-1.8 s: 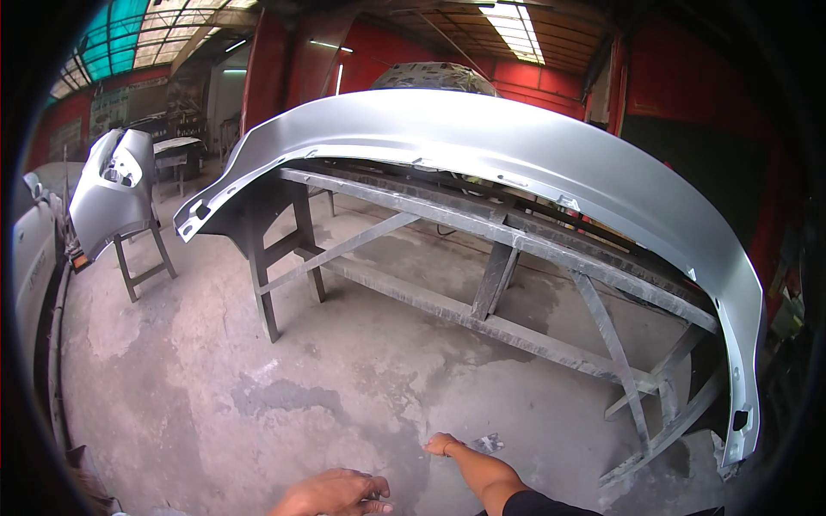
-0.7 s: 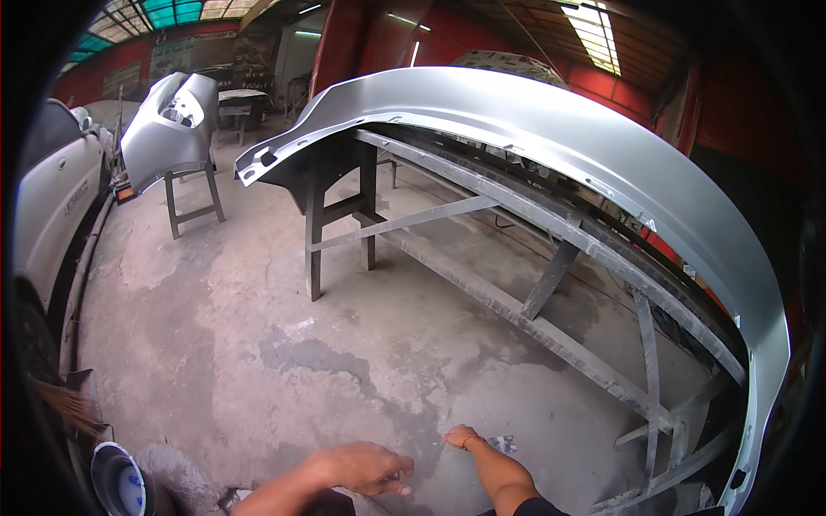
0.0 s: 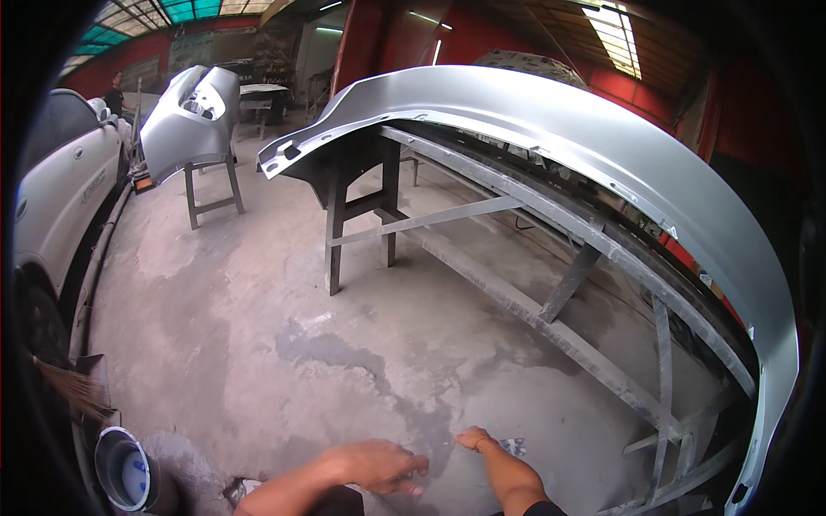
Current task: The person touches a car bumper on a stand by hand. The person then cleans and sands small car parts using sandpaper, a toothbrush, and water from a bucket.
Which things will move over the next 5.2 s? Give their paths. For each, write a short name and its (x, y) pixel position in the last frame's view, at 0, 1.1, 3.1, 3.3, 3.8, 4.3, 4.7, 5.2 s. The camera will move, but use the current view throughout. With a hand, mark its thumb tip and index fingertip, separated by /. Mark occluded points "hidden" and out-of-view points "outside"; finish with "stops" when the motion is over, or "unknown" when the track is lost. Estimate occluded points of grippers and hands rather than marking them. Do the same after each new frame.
left hand: (423, 492)/(419, 471) (408, 488)/(412, 469) (376, 459)/(382, 447) (385, 463)/(391, 450) (383, 459)/(389, 450) (395, 469)/(399, 453) (405, 475)/(405, 459) (416, 479)/(408, 461)
right hand: (453, 438)/(460, 440) (447, 434)/(455, 436) (443, 422)/(442, 416) (449, 428)/(450, 427) (452, 432)/(450, 426) (451, 431)/(451, 429) (448, 427)/(456, 431) (449, 429)/(457, 433)

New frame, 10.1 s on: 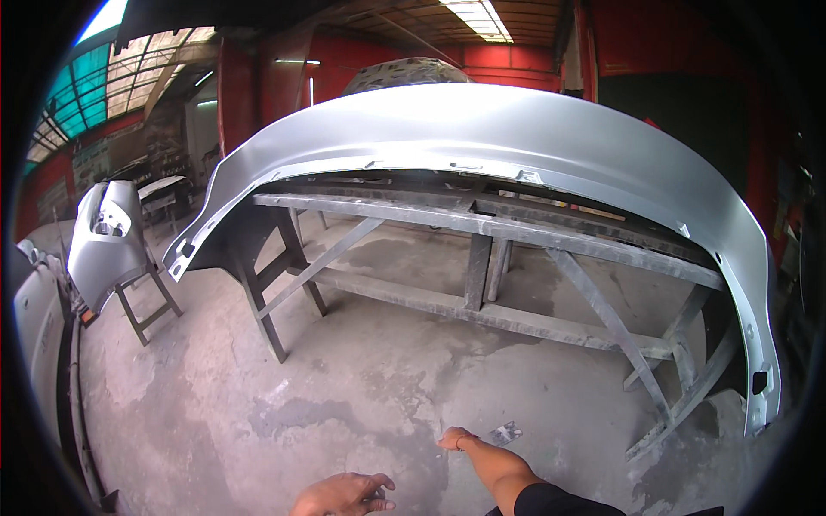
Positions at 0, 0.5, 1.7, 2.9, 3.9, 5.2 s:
left hand: (397, 506)/(389, 489) (395, 506)/(388, 488) (398, 505)/(390, 488) (396, 511)/(390, 491) (381, 505)/(380, 488) (379, 503)/(378, 489)

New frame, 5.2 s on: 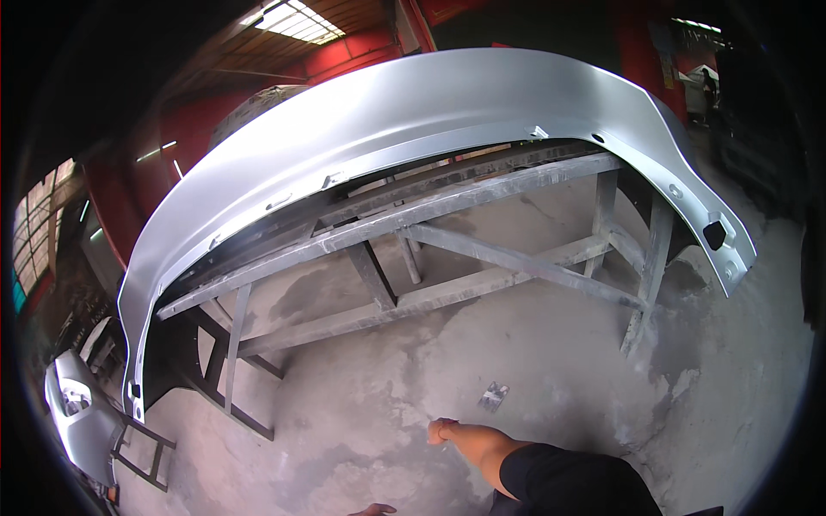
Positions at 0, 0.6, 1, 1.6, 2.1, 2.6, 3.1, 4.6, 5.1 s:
right hand: (431, 441)/(434, 436) (409, 446)/(412, 440) (409, 446)/(414, 438) (414, 443)/(426, 440) (416, 445)/(425, 438) (418, 444)/(425, 436) (418, 440)/(434, 438) (427, 441)/(439, 437) (432, 437)/(441, 434)

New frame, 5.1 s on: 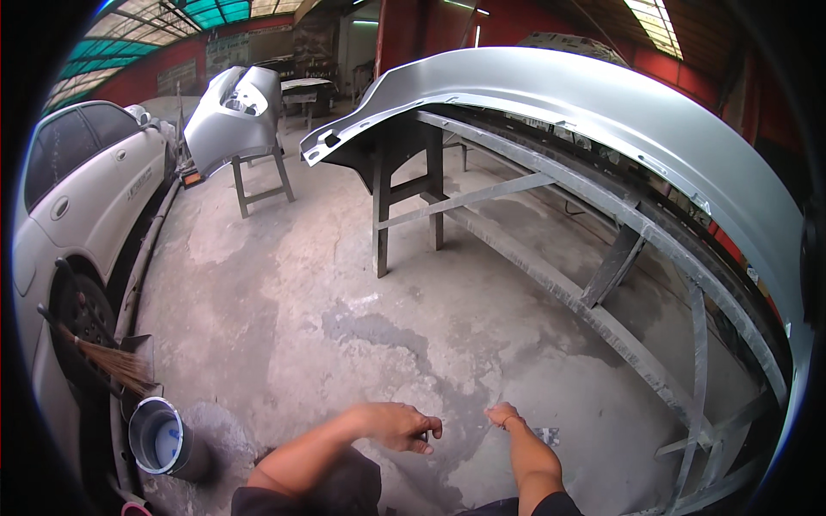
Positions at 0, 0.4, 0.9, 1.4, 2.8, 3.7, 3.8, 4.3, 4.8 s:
left hand: (431, 453)/(434, 435) (429, 440)/(443, 431) (440, 412)/(444, 399) (425, 437)/(437, 430) (417, 447)/(419, 435) (415, 449)/(421, 432) (415, 449)/(422, 433) (409, 452)/(422, 433) unknown

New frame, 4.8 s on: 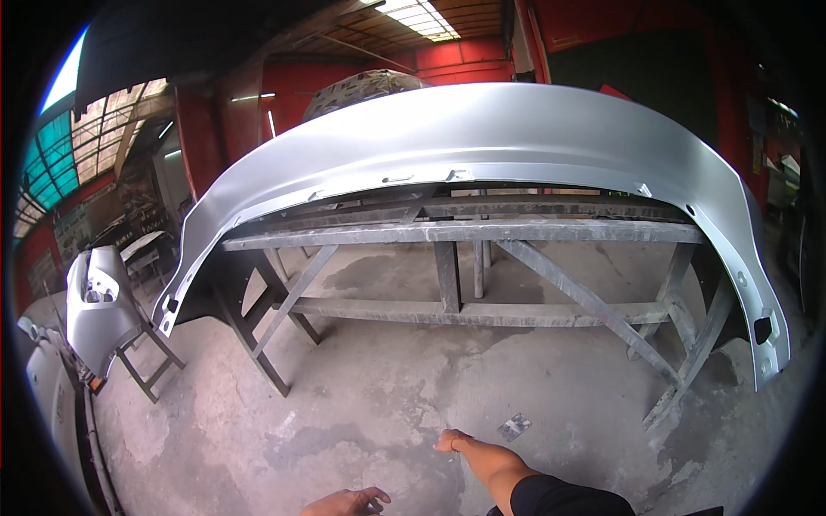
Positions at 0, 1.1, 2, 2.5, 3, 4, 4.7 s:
right hand: (434, 449)/(446, 448) (433, 447)/(445, 447) (435, 448)/(443, 443) (444, 446)/(445, 451) (451, 441)/(449, 437) (439, 444)/(445, 424) (441, 442)/(450, 433)

